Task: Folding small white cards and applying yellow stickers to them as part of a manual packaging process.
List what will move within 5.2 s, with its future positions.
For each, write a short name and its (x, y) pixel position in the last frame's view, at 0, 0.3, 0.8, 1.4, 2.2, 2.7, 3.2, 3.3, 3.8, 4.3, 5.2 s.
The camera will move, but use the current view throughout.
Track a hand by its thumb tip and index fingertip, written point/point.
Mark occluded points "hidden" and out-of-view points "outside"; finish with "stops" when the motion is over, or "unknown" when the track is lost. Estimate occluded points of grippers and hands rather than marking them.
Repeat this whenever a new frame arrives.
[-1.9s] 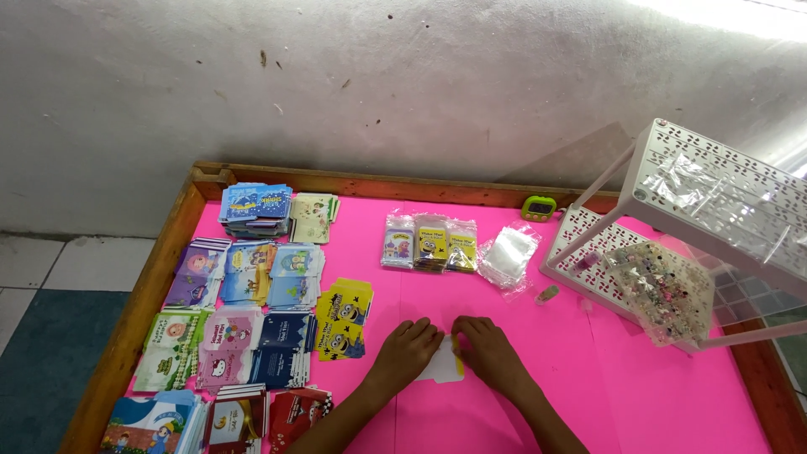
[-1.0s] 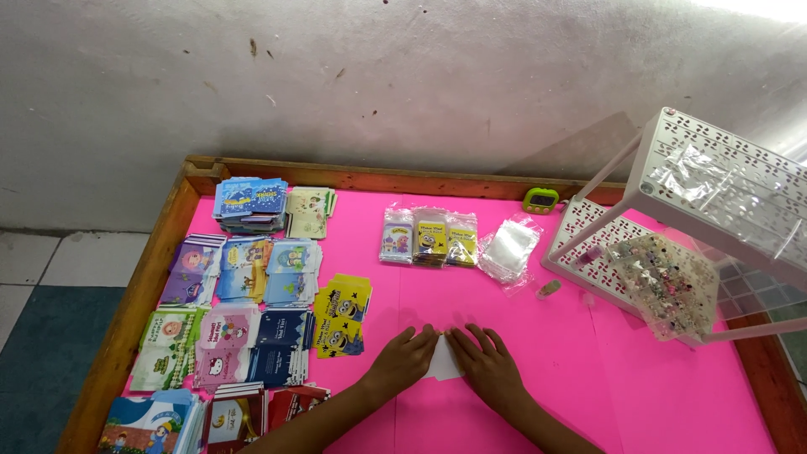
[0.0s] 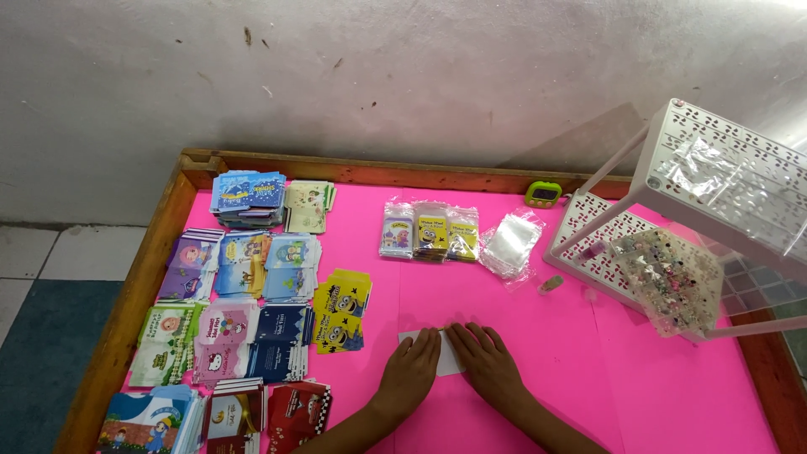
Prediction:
yellow cartoon envelope card with white inside: (434, 353) (435, 353) (435, 350) (435, 350) (436, 347) (437, 349) (439, 348) (439, 348) (457, 366) stops
left hand: (428, 361)/(437, 332) (429, 365)/(437, 334) (432, 368)/(436, 337) (436, 361)/(439, 341) (433, 360)/(437, 330) (429, 357)/(435, 324) (436, 353)/(444, 321) (434, 354)/(442, 322) (456, 358)/(434, 334) (453, 370)/(442, 329) (435, 353)/(439, 336)
right hand: (464, 358)/(451, 329) (462, 353)/(445, 326) (459, 340)/(456, 324) (440, 326)/(451, 328) (442, 321)/(452, 324) (457, 323)/(469, 326) (468, 321)/(477, 325) (472, 314)/(476, 322) (461, 340)/(469, 334) (452, 330)/(463, 340) (473, 327)/(481, 336)

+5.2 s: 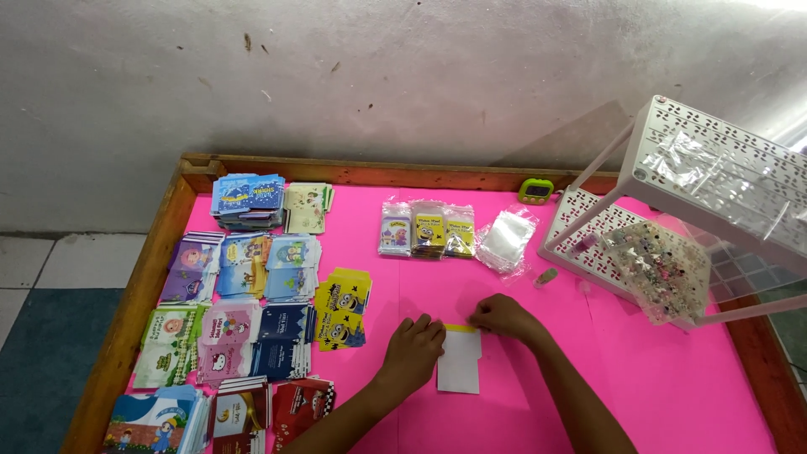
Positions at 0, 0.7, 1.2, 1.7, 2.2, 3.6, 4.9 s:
yellow cartoon envelope card with white inside: (459, 359) (461, 358) (462, 356) (459, 352) (460, 351) (451, 329) (452, 308)
left hand: (436, 348)/(440, 330) (438, 350)/(442, 328) (437, 359)/(444, 327) (436, 356)/(440, 345) (450, 389)/(444, 355) (437, 329)/(434, 310) (437, 324)/(438, 317)
right hand: (473, 322)/(481, 330) (483, 331)/(491, 337) (466, 407)/(467, 373) (468, 391)/(466, 370) (468, 384)/(466, 370) (461, 327)/(468, 318) (460, 319)/(456, 312)

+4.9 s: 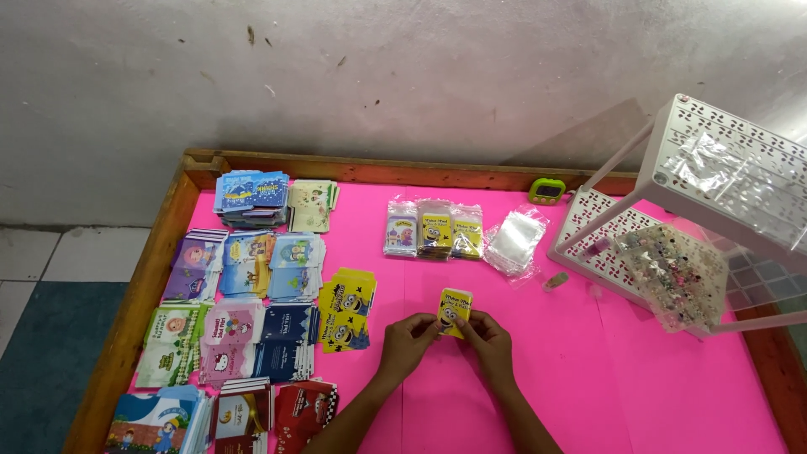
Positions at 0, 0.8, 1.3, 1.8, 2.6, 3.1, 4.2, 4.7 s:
right hand: (461, 324)/(458, 316) (458, 327)/(466, 308) (458, 329)/(467, 303) (455, 330)/(466, 306) (459, 329)/(465, 305) (460, 327)/(471, 306) (447, 343)/(467, 299) (456, 330)/(459, 310)

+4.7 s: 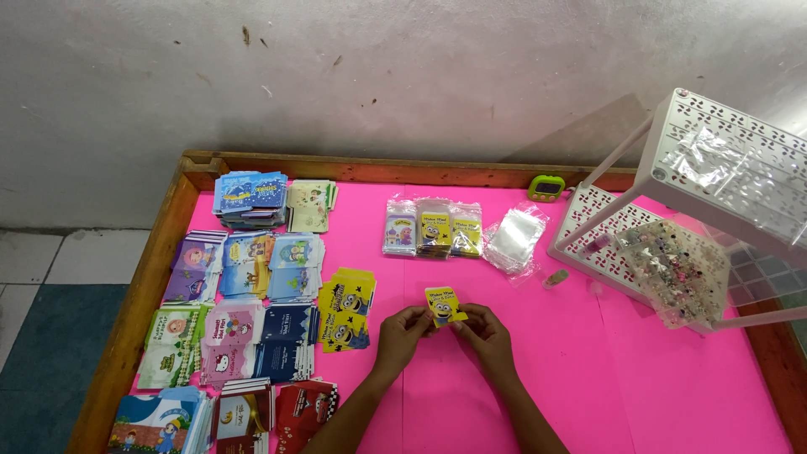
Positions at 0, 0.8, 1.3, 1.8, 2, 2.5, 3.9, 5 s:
yellow cartoon envelope card with white inside: (444, 306) (451, 300) (454, 304) (436, 320) (437, 320) (438, 321) (436, 329) (439, 333)
left hand: (430, 317)/(434, 313) (434, 322)/(434, 318) (438, 325)/(434, 318) (431, 318)/(422, 301) (430, 317)/(422, 301) (432, 318)/(422, 302) (429, 312)/(423, 295) (435, 318)/(435, 318)
right hand: (456, 328)/(459, 308) (476, 315)/(475, 304) (472, 317)/(471, 310) (456, 331)/(455, 312) (459, 332)/(459, 309) (456, 332)/(459, 312) (461, 330)/(454, 317) (458, 330)/(454, 328)

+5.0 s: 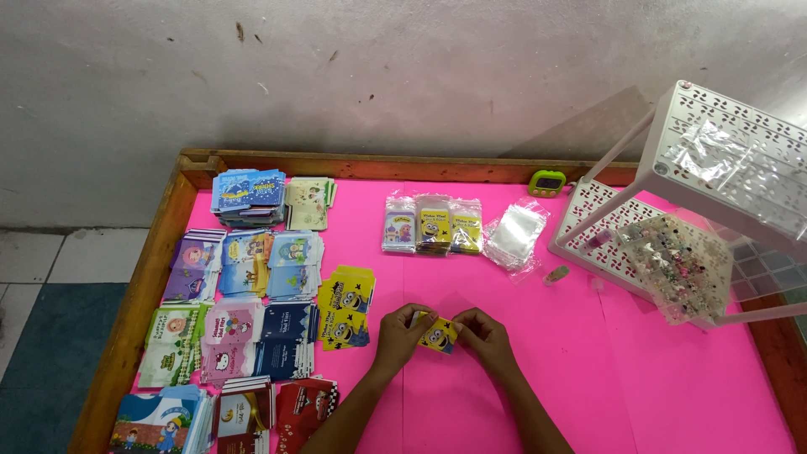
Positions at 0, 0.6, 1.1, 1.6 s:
yellow cartoon envelope card with white inside: (438, 332) (449, 307) (446, 307) (453, 308)
left hand: (434, 317)/(434, 316) (430, 318)/(430, 310) (427, 316)/(428, 310) (447, 332)/(436, 313)

